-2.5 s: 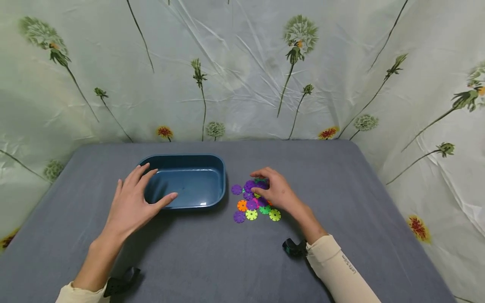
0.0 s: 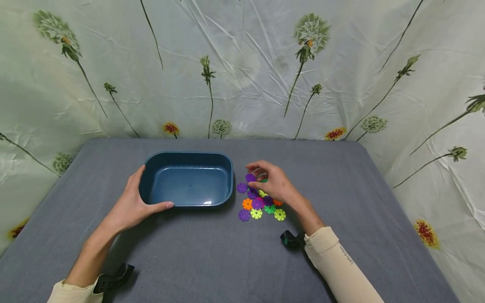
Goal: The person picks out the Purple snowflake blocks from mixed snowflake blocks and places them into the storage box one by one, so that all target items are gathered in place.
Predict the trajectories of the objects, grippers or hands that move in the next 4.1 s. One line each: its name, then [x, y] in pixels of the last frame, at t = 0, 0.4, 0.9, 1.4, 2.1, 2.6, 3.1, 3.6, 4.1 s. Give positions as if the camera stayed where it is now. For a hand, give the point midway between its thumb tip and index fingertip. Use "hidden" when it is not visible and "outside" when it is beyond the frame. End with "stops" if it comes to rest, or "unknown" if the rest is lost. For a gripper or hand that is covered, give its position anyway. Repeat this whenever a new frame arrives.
purple snowflake block: [250, 178] [247, 173] [242, 168] [237, 165] [228, 167] [225, 168] [221, 170] [218, 172] [214, 176]
right hand: [245, 177] [242, 172] [237, 168] [232, 164] [224, 166] [220, 168] [216, 169] [213, 170] [208, 174]

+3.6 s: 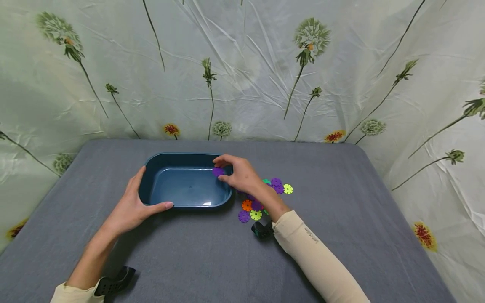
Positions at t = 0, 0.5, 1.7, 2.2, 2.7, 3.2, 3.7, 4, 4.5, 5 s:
right hand: [213, 171] [208, 175] [207, 174] [214, 169] [222, 168] [230, 170] [237, 173] [240, 176] [245, 180] [248, 184]

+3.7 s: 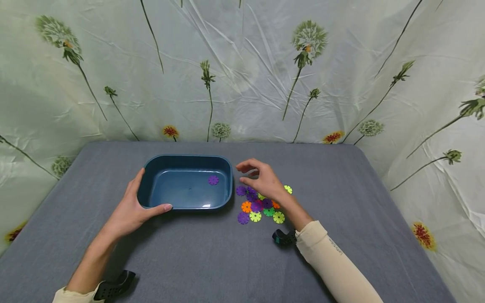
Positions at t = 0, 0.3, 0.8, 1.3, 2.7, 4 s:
purple snowflake block: [251, 192] [251, 192] [251, 192] [251, 192] [248, 190] [242, 173]
right hand: [236, 174] [240, 177] [244, 182] [247, 185] [246, 188] [242, 172]

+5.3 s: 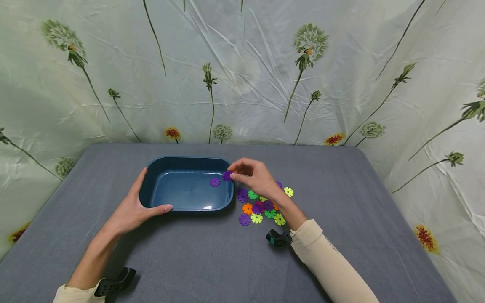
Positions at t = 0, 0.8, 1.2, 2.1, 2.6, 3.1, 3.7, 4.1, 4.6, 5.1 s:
purple snowflake block: [227, 176] [217, 181] [214, 184] [216, 192] stops
right hand: [227, 174] [216, 180] [213, 184] [212, 189] [211, 186] [216, 179] [229, 176] [234, 180] [236, 186] [234, 191]

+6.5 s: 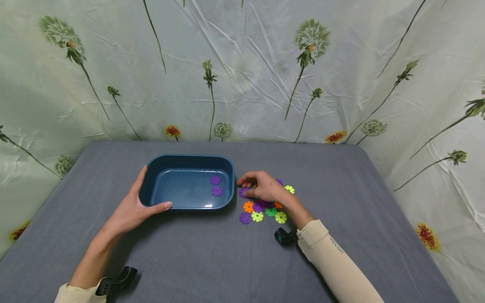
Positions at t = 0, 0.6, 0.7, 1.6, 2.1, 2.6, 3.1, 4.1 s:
purple snowflake block: [243, 191] [245, 187] [244, 185] [240, 168] [232, 173] [225, 176] [219, 180] [213, 195]
right hand: [238, 191] [241, 185] [240, 183] [239, 168] [232, 172] [225, 175] [220, 179] [212, 194]

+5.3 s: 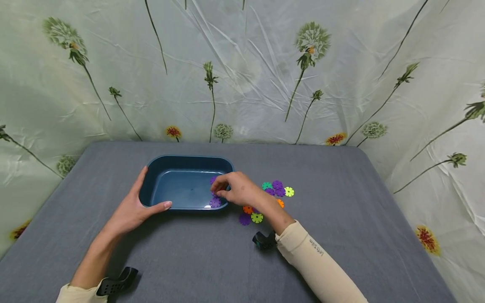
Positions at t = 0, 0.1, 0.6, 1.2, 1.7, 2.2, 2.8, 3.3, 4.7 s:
purple snowflake block: [244, 195] [244, 195] [244, 195] [244, 195] [244, 195] [244, 195] [244, 195] [244, 195] [242, 180]
right hand: [211, 195] [211, 194] [214, 189] [224, 181] [233, 177] [236, 183] [239, 192] [239, 196] [241, 179]

